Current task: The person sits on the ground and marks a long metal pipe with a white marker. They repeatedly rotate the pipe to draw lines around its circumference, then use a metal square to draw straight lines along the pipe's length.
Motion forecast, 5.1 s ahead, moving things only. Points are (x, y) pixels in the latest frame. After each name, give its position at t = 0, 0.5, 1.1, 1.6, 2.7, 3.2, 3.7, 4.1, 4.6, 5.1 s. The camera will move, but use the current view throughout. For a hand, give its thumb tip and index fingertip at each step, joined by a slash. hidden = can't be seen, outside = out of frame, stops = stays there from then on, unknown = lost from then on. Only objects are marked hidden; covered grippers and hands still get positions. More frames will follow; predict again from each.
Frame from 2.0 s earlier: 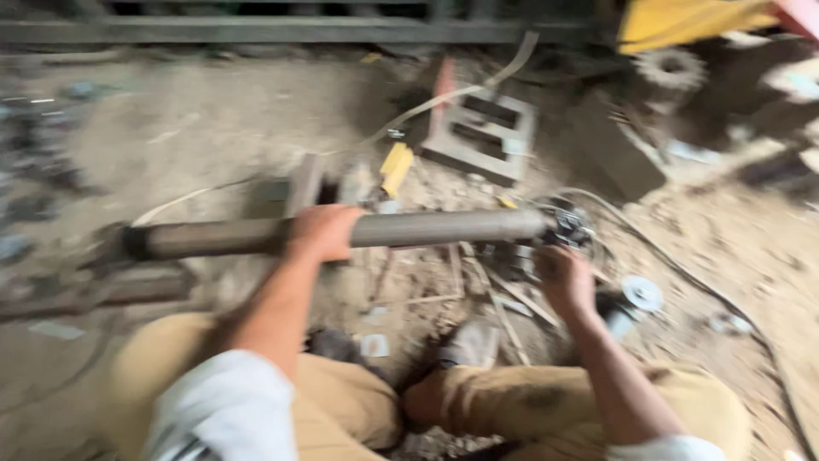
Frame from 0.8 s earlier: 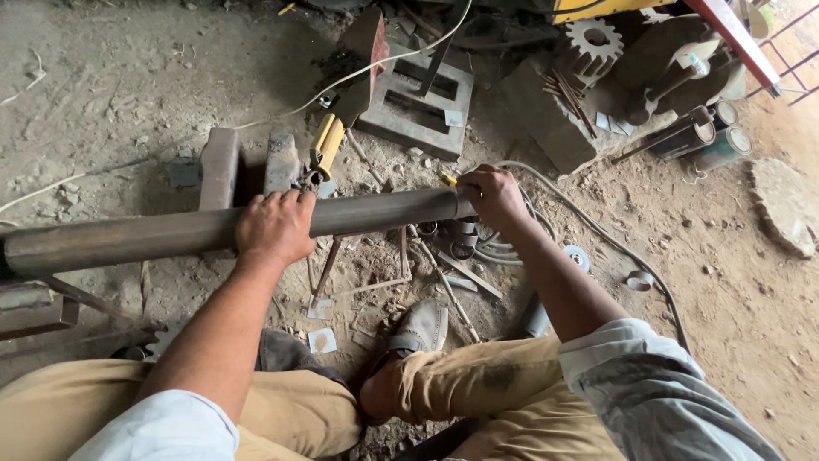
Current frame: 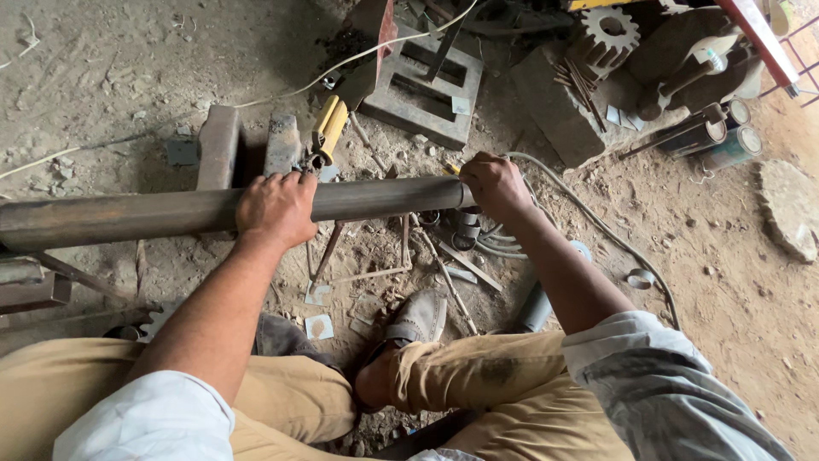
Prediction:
small white marker: (467, 181) (464, 185) hidden hidden (487, 249) (468, 207) hidden hidden hidden hidden
left hand: (303, 221)/(301, 193) (299, 220)/(299, 188) (301, 223)/(295, 198) (303, 233)/(296, 204) (303, 235)/(303, 208) (293, 216)/(296, 189) (308, 236)/(303, 204) (308, 236)/(302, 204) (298, 213)/(303, 189) (300, 199)/(312, 173)
right hand: (462, 174)/(462, 174) (462, 176)/(461, 179) (462, 171)/(460, 175) (461, 182)/(457, 181) (471, 236)/(470, 233) (472, 198)/(469, 196) (465, 196)/(464, 196) (462, 178)/(458, 180) (458, 171)/(457, 174) (456, 167)/(456, 169)

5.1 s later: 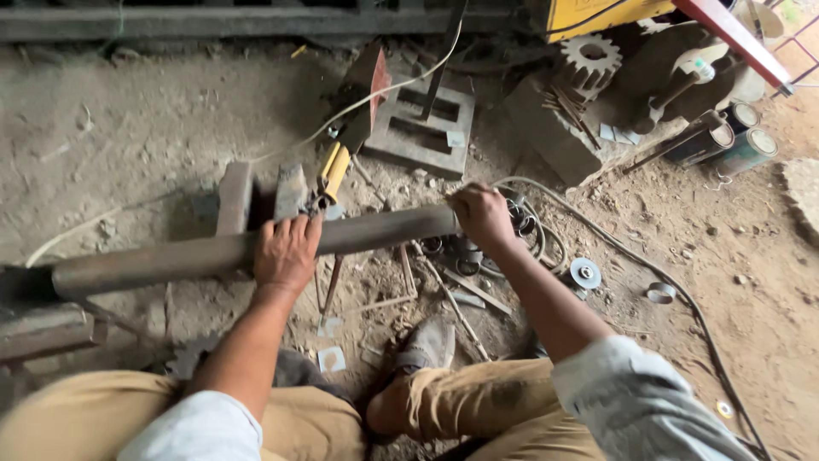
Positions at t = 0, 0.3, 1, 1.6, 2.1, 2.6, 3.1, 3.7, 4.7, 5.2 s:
long metal pipe: (275, 246) (282, 237) (312, 234) (314, 235) (301, 233) (295, 232) (281, 236) (287, 236) (273, 242) (280, 240)
left hand: (307, 237)/(317, 213) (316, 249)/(315, 207) (447, 235)/(446, 186) (460, 226)/(445, 197) (456, 236)/(439, 194) (457, 234)/(438, 197) (443, 235)/(428, 208) (457, 230)/(442, 204) (441, 236)/(431, 201) (432, 236)/(420, 207)
right hand: (448, 194)/(449, 197) (457, 298)/(456, 299) (462, 308)/(458, 301) (472, 307)/(471, 302) (471, 307)/(470, 302) (468, 312)/(467, 308) stops

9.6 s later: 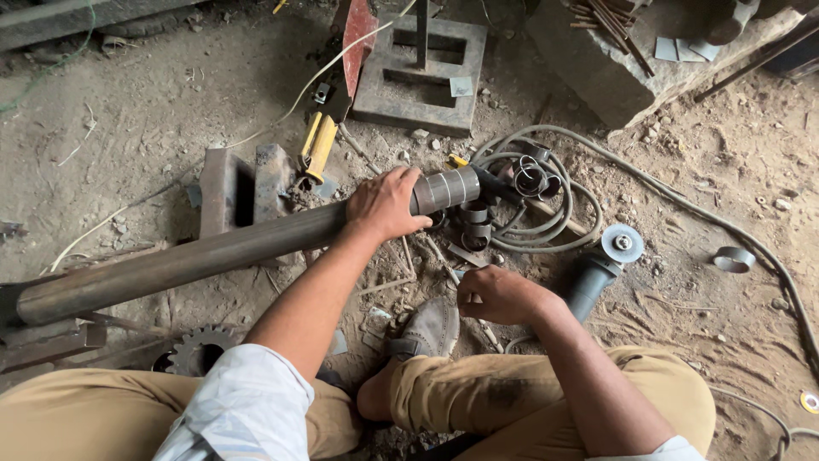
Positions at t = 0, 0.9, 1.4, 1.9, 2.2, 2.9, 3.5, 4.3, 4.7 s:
long metal pipe: (253, 243) (254, 240) (270, 253) (268, 246) (271, 248) (271, 248) (269, 248) stops
left hand: (429, 226)/(416, 167) (425, 225)/(412, 185) (430, 220)/(415, 183) (430, 219)/(418, 179) (432, 220)/(417, 178) stops

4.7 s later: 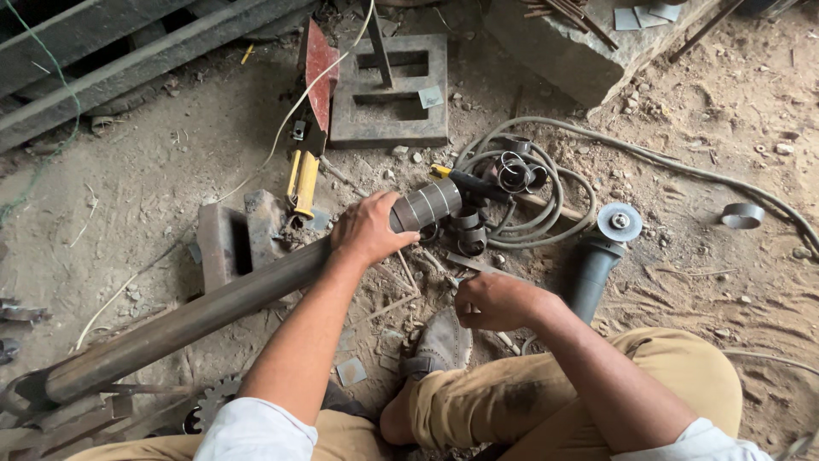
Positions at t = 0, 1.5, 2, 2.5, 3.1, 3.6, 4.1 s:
long metal pipe: (260, 288) (257, 291) (253, 291) (238, 299) (247, 294) stops
left hand: (416, 240)/(395, 196) (420, 242)/(399, 182) (413, 239)/(400, 191) (404, 240)/(390, 180) (244, 317)/(234, 272) (242, 319)/(247, 274) (252, 319)/(242, 271)

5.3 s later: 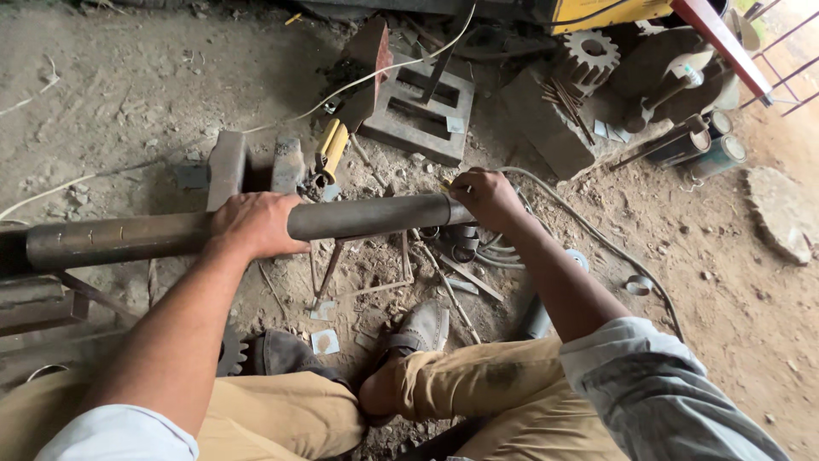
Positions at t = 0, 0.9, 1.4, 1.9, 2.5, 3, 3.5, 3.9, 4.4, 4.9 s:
long metal pipe: (262, 227) (256, 228) (258, 228) (252, 227) (300, 211) (263, 221) (268, 222) (265, 221) (257, 216) (259, 218)
left hand: (306, 252)/(299, 206) (306, 252)/(296, 212) (305, 255)/(309, 201) (286, 235)/(300, 206) (302, 226)/(310, 201) (294, 239)/(299, 211) (291, 220)/(312, 191) (287, 229)/(298, 207) (292, 234)/(293, 209) (287, 222)/(298, 201)
right hand: (453, 194)/(453, 188) (449, 191)/(450, 190) (448, 189)/(449, 189) (472, 195)/(466, 190) (461, 179)/(460, 177) (456, 188)/(455, 187) stops

